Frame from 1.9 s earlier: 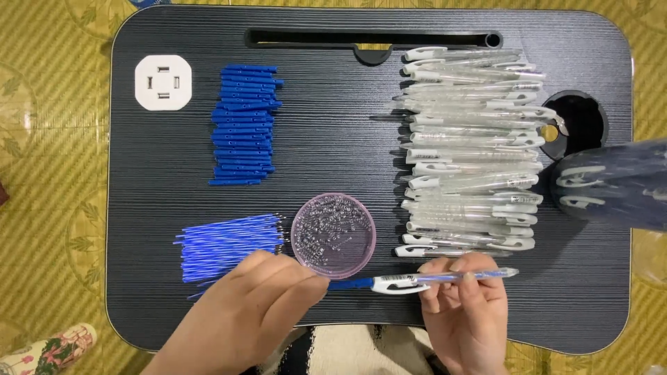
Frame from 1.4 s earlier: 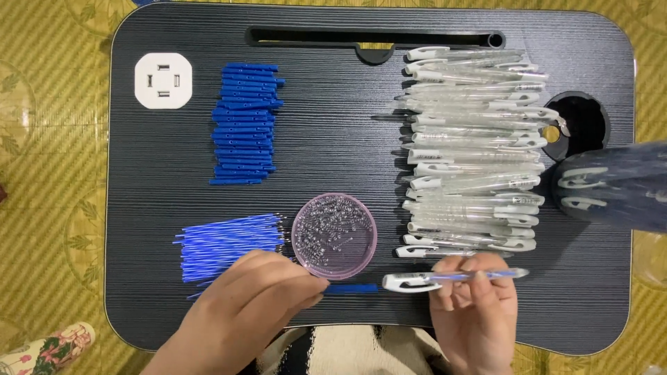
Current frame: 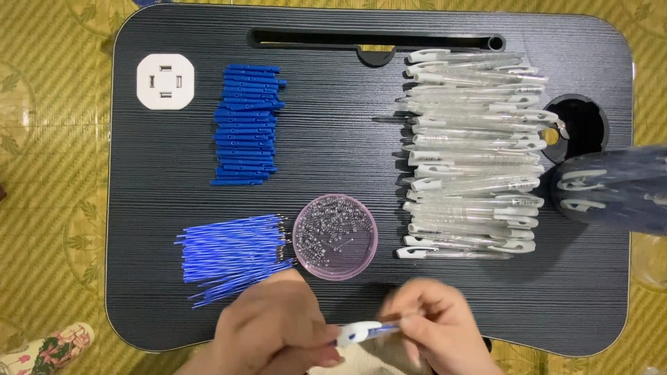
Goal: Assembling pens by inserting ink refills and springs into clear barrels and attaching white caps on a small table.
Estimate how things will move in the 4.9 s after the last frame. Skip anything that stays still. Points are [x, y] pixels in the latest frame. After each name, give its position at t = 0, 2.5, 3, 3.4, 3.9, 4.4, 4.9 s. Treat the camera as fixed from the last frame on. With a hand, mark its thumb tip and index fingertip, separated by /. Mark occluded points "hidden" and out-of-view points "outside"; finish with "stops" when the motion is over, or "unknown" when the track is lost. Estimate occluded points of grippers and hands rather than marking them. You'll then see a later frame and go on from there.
clear pen barrel with white clip: [454, 254] [454, 254] [454, 254] [454, 254] [449, 272] [445, 264] [424, 267]
left hand: [344, 349]/[323, 343] [354, 327]/[365, 307] [354, 328]/[365, 306] [350, 327]/[359, 302] [320, 267]/[323, 253] [347, 259]/[352, 250] [368, 289]/[363, 280]

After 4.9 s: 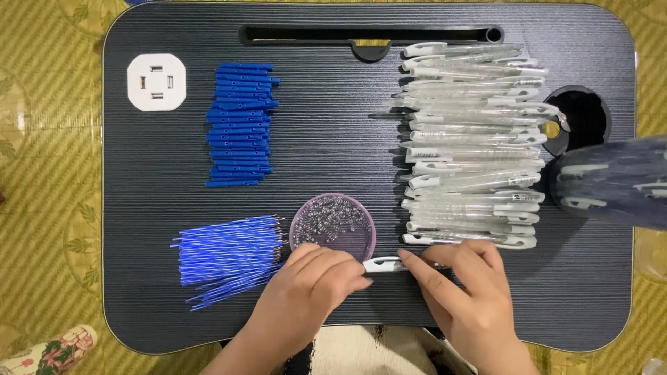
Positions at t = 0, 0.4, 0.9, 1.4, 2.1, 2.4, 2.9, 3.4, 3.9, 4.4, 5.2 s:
clear pen barrel with white clip: [419, 265] [413, 272] [401, 277] [410, 272] [406, 279] [404, 280] [404, 269] [419, 281] [451, 300] [442, 303] [441, 299]
small metal spring: hidden hidden [345, 276] [357, 273] [350, 282] [347, 284] [353, 262] hidden hidden hidden hidden
left hand: [365, 287]/[360, 278] [358, 290]/[349, 276] [370, 294]/[356, 261] [347, 283]/[357, 251] [362, 297]/[357, 258] [365, 300]/[352, 255] [340, 273]/[345, 249] [346, 317]/[337, 302] [338, 294]/[355, 272] [347, 295]/[350, 284] [227, 282]/[223, 269]
right hand: [414, 278]/[403, 254] [408, 283]/[396, 266] [397, 283]/[390, 266] [410, 275]/[406, 264] [400, 285]/[399, 273] [396, 289]/[395, 273] [401, 273]/[399, 258] [414, 290]/[414, 270] [437, 300]/[445, 283] [429, 305]/[437, 286] [429, 298]/[434, 283]

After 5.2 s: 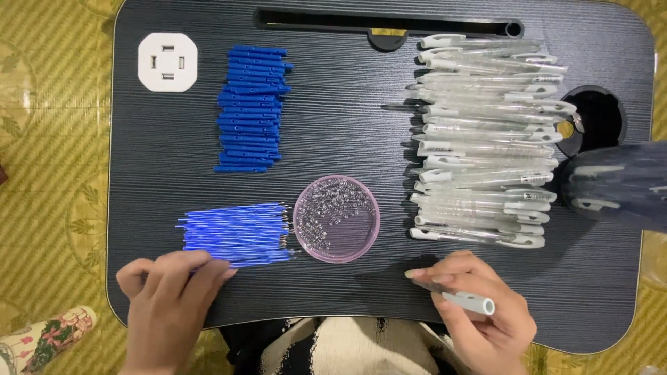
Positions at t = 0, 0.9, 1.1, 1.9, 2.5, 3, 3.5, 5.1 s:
clear pen barrel with white clip: [454, 296] [385, 285] [417, 314] [407, 284] [399, 280] [400, 279] [384, 304] hidden
blue ink refill: [250, 264] [330, 301] [438, 352] hidden hidden hidden hidden hidden
blue pen plunger: hidden hidden hidden [261, 227] [346, 290] [340, 285] [339, 307] hidden
left hand: [231, 273]/[227, 260] [318, 335]/[313, 314] [284, 268]/[260, 232] [237, 235]/[246, 233] [308, 312]/[317, 291] [310, 314]/[319, 290] [337, 322]/[325, 306] [366, 373]/[380, 347]
right hand: [435, 296]/[442, 281] [381, 290]/[379, 277] [399, 305]/[398, 291] [404, 289]/[407, 273] [390, 286]/[391, 272] [394, 286]/[393, 269] [378, 308]/[374, 289] unknown

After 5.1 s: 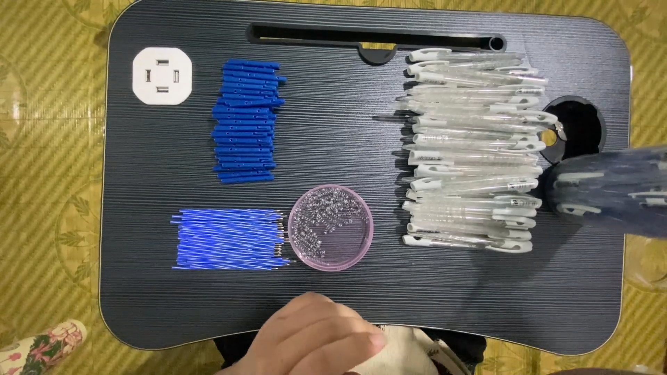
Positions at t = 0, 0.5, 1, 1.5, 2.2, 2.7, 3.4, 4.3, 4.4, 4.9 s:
pile of clear pen barrels: [474, 150] [474, 150] [474, 150] [474, 154] [474, 169] stops
clear pen barrel with white clip: hidden hidden hidden hidden hidden [521, 143] [501, 222] [447, 250] stops
left hand: [365, 370]/[378, 343] [373, 370]/[377, 332] [361, 356]/[360, 322] [356, 337]/[357, 306] [344, 326]/[344, 293] [265, 229]/[269, 218] [335, 228]/[326, 206] [327, 242]/[326, 236] [327, 253]/[330, 244] [325, 237]/[334, 218]

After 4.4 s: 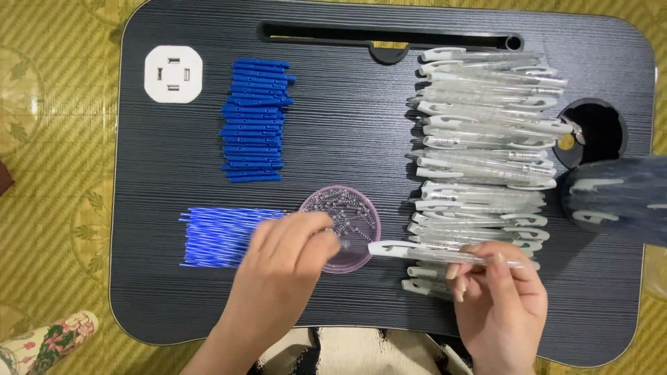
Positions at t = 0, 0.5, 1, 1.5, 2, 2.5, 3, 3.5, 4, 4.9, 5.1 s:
clear pen barrel with white clip: [454, 256] [455, 251] [455, 251] [454, 250] [452, 250] [429, 254] [478, 264] [429, 247] [395, 273] [429, 247] [421, 254]
small metal spring: hidden hidden hidden hidden [356, 242] [354, 256] hidden hidden hidden hidden hidden
blue ink refill: hidden hidden hidden hidden hidden hidden hidden [268, 240] [326, 273] [434, 247] [427, 254]
blue pen plunger: hidden hidden hidden hidden hidden [254, 176] [254, 176] [254, 176] [254, 176] [295, 225] [329, 249]
left hand: [330, 256]/[333, 247] [329, 240]/[337, 221] [342, 240]/[336, 242] [332, 236]/[343, 215] [340, 247]/[340, 238] [353, 264]/[347, 255] [236, 227]/[233, 219] [249, 241]/[244, 246] [322, 313]/[309, 269] [269, 237]/[281, 219] [294, 274]/[302, 243]
right hand: [496, 258]/[480, 251] [498, 254]/[486, 249] [498, 254]/[487, 248] [496, 253]/[484, 247] [494, 251]/[482, 245] [472, 249]/[456, 244] [496, 244]/[486, 244] [477, 243]/[458, 241] [443, 271]/[425, 262] [475, 246]/[456, 243] [470, 253]/[451, 252]

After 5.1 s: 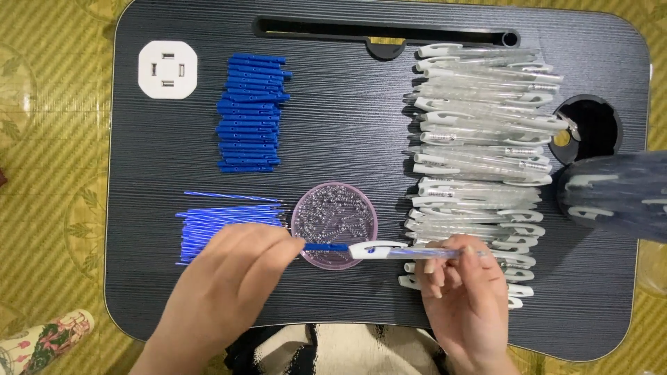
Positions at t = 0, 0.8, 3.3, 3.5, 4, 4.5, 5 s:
clear pen barrel with white clip: [419, 252] [416, 269] hidden hidden hidden hidden hidden
blue ink refill: [425, 252] [420, 269] hidden hidden hidden hidden hidden
blue pen plunger: [327, 248] [334, 275] hidden hidden hidden hidden hidden
clear pen barrel with white clip: hidden hidden [455, 301] [455, 301] [451, 307] [457, 329] [430, 266]
left hand: [291, 273]/[300, 242] [310, 289]/[313, 276] [326, 330]/[323, 330] [321, 328]/[318, 327] [326, 268]/[327, 265] [341, 238]/[339, 230] [331, 271]/[336, 260]

